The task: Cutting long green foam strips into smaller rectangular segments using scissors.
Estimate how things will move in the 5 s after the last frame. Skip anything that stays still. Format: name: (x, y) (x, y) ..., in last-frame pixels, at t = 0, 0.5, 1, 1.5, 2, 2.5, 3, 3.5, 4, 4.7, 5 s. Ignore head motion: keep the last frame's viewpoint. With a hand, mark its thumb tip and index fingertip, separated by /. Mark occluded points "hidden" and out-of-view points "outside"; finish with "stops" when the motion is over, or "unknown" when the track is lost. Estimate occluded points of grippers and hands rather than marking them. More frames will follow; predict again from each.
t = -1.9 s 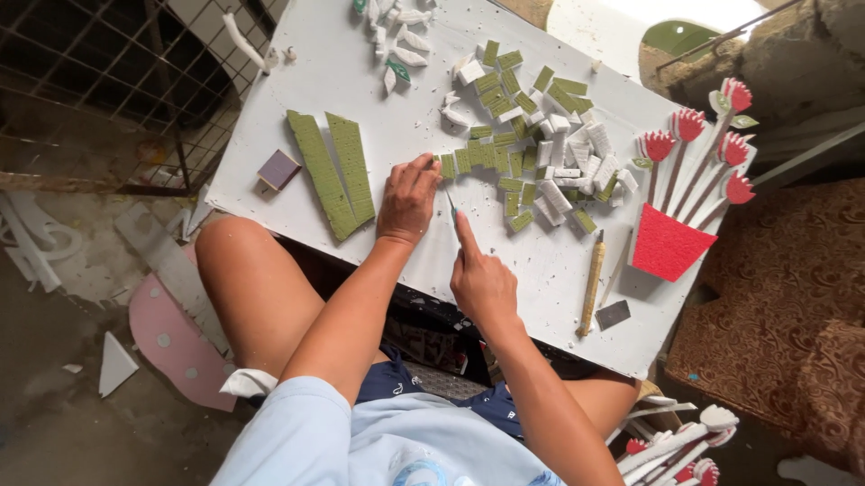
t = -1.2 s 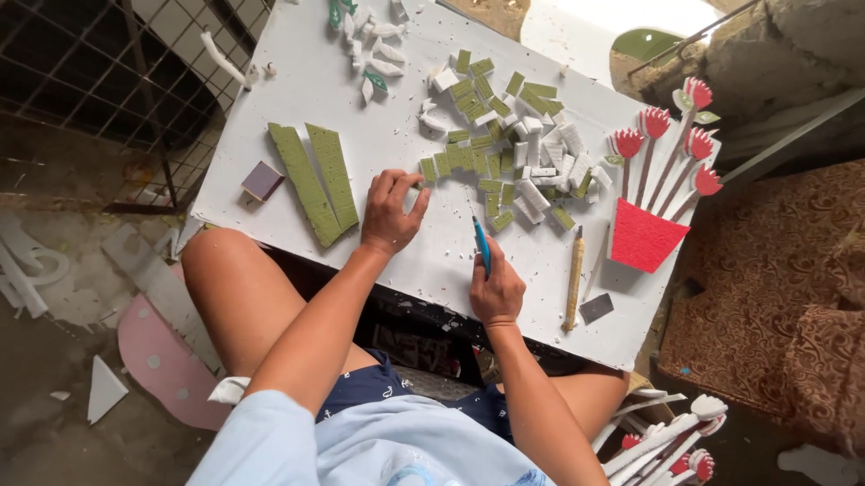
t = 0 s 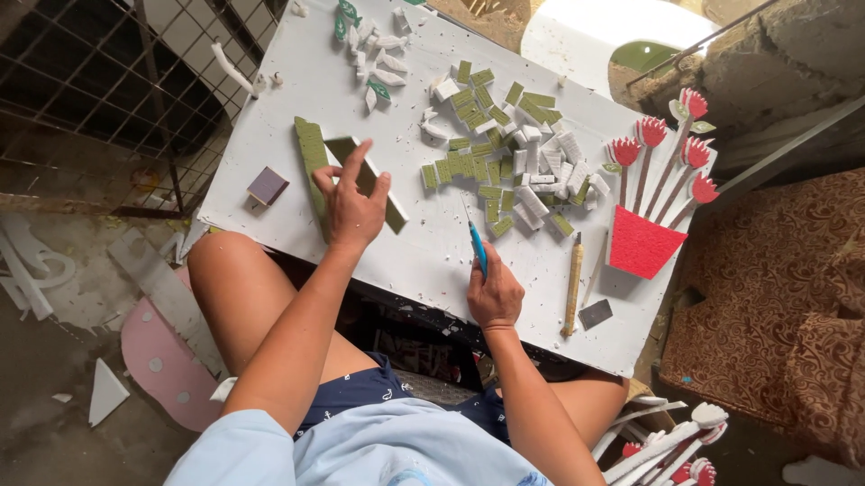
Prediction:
blue utility knife: (478, 248) (479, 248) (479, 248) (480, 249) (483, 247) (482, 247) (481, 248) (457, 187) (444, 220) (437, 212) (436, 210)
wide green foam strip: (368, 182) (404, 215) (410, 196) (406, 215) (416, 212) (408, 194) (386, 186) stops
left hand: (387, 180)/(368, 144) (419, 228)/(396, 183) (428, 212)/(422, 175) (422, 231)/(416, 206) (440, 215)/(424, 200) (426, 195)/(417, 172) (411, 198)/(409, 170) (421, 200)/(415, 174) (416, 197)/(423, 179) stops
right hand: (477, 262)/(481, 245) (478, 261)/(482, 246) (478, 261)/(481, 245) (479, 261)/(481, 245) (480, 262)/(485, 245) (480, 262)/(484, 244) (479, 263)/(483, 245) (453, 203)/(448, 194) (442, 240)/(448, 207) (439, 243)/(440, 205) (437, 245)/(439, 204)

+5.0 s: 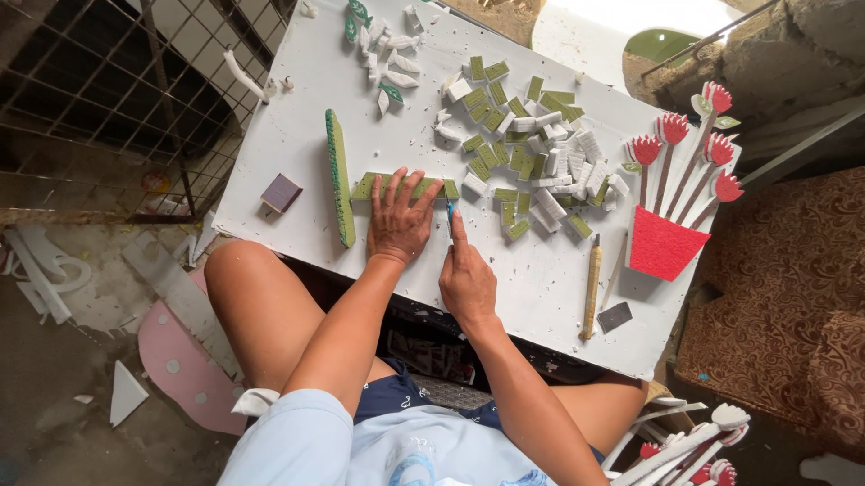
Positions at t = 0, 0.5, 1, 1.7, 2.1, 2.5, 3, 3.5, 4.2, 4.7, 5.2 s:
blue utility knife: (451, 216) (449, 215) (450, 213) (449, 210) (447, 202) (449, 223) (466, 238) (444, 217) stops
right hand: (453, 251)/(454, 210) (450, 251)/(453, 209) (450, 251)/(453, 209) (449, 246)/(453, 203) (450, 239)/(451, 199) (453, 257)/(453, 215) (465, 265)/(470, 225) (445, 252)/(447, 209) stops

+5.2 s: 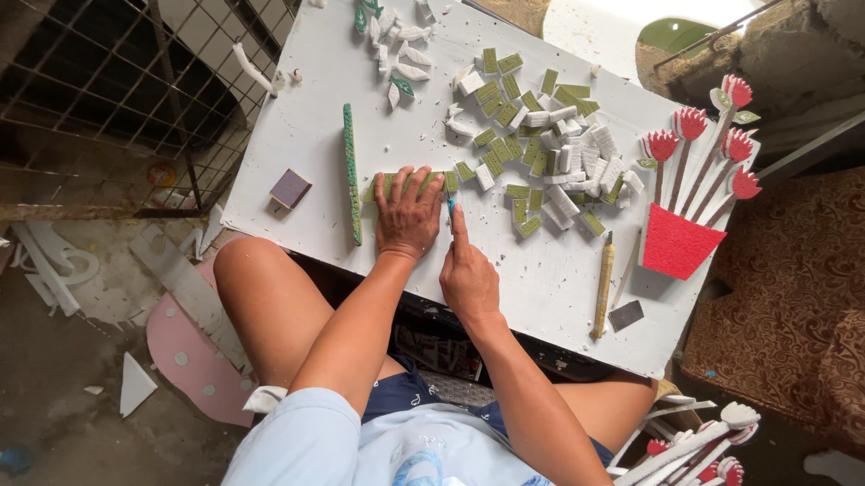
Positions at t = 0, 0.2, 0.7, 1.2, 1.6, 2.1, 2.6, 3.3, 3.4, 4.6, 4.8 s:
blue utility knife: (451, 211) (451, 206) (451, 204) (467, 240) (477, 239) (783, 292) (716, 481) (455, 218) (454, 219) (449, 213) (447, 208)
right hand: (453, 250)/(455, 206) (453, 245)/(454, 200) (453, 243)/(453, 200) (468, 270)/(472, 225) (475, 261)/(485, 222) (750, 170)/(660, 146) (630, 242)/(640, 163) (453, 248)/(460, 206) (452, 247)/(458, 205) (452, 248)/(454, 203) (448, 241)/(451, 199)

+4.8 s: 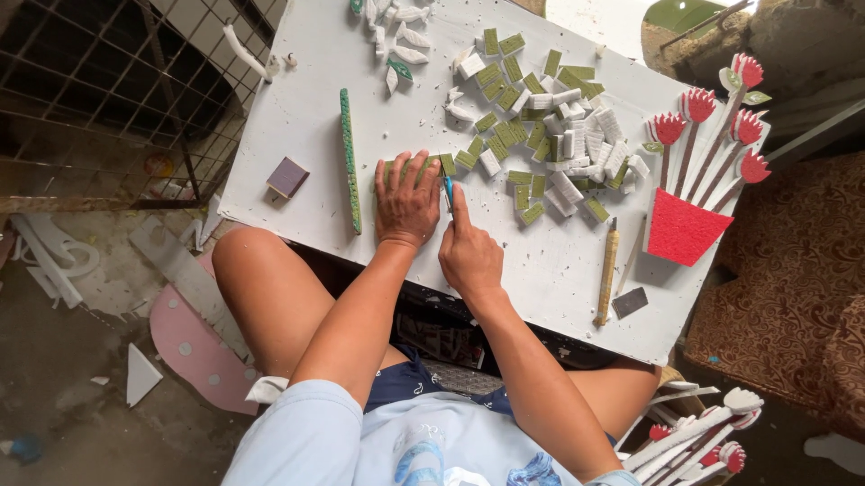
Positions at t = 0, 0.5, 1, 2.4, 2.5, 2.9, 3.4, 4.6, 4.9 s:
blue utility knife: (449, 194) (450, 198) (462, 228) (473, 201) (472, 207) (450, 203) (447, 200) (444, 187) (441, 179)
right hand: (450, 228)/(453, 185) (452, 230)/(453, 188) (460, 254)/(466, 215) (466, 220)/(474, 191) (466, 226)/(477, 192) (452, 228)/(455, 191) (450, 227)/(450, 190) (448, 229)/(447, 185) (445, 218)/(443, 172)

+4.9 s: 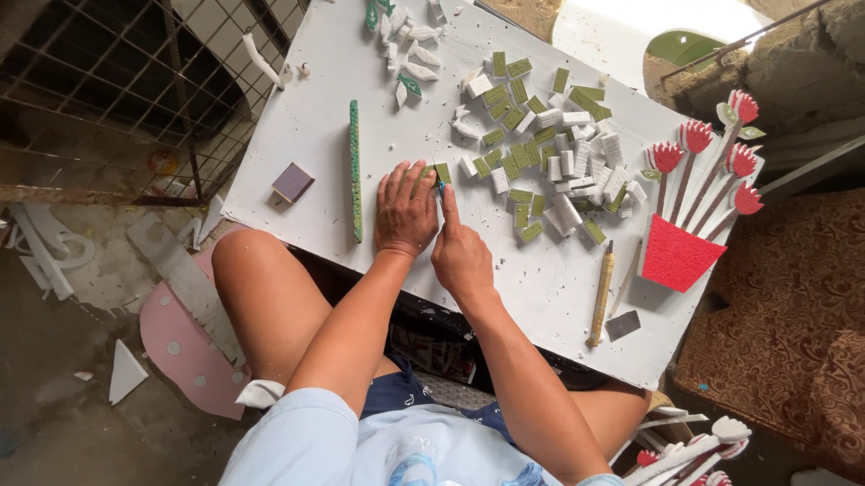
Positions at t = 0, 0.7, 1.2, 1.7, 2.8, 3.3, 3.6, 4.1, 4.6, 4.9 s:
blue utility knife: (442, 193) (449, 231) (461, 234) (445, 211) (441, 203) (439, 200) (442, 220) (462, 226) stops
right hand: (444, 231)/(445, 186) (452, 268)/(453, 224) (460, 261)/(464, 219) (448, 242)/(448, 198) (443, 241)/(445, 198) (445, 236)/(444, 191) (447, 257)/(447, 213) (459, 250)/(467, 210) stops

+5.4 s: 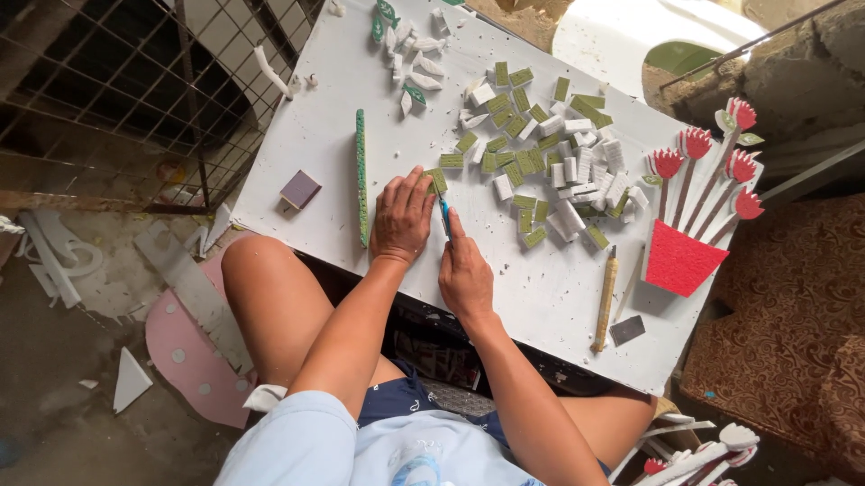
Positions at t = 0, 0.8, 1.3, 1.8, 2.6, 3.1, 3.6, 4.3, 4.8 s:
blue utility knife: (446, 217) (443, 214) (439, 199) (443, 220) (464, 236) (445, 216) (436, 211) (434, 208) (432, 200)
right hand: (449, 248)/(450, 210) (448, 248)/(448, 208) (443, 234)/(443, 194) (450, 253)/(447, 213) (462, 260)/(467, 220) (448, 243)/(448, 202) (443, 244)/(440, 201) (440, 245)/(439, 201) (437, 233)/(436, 192)

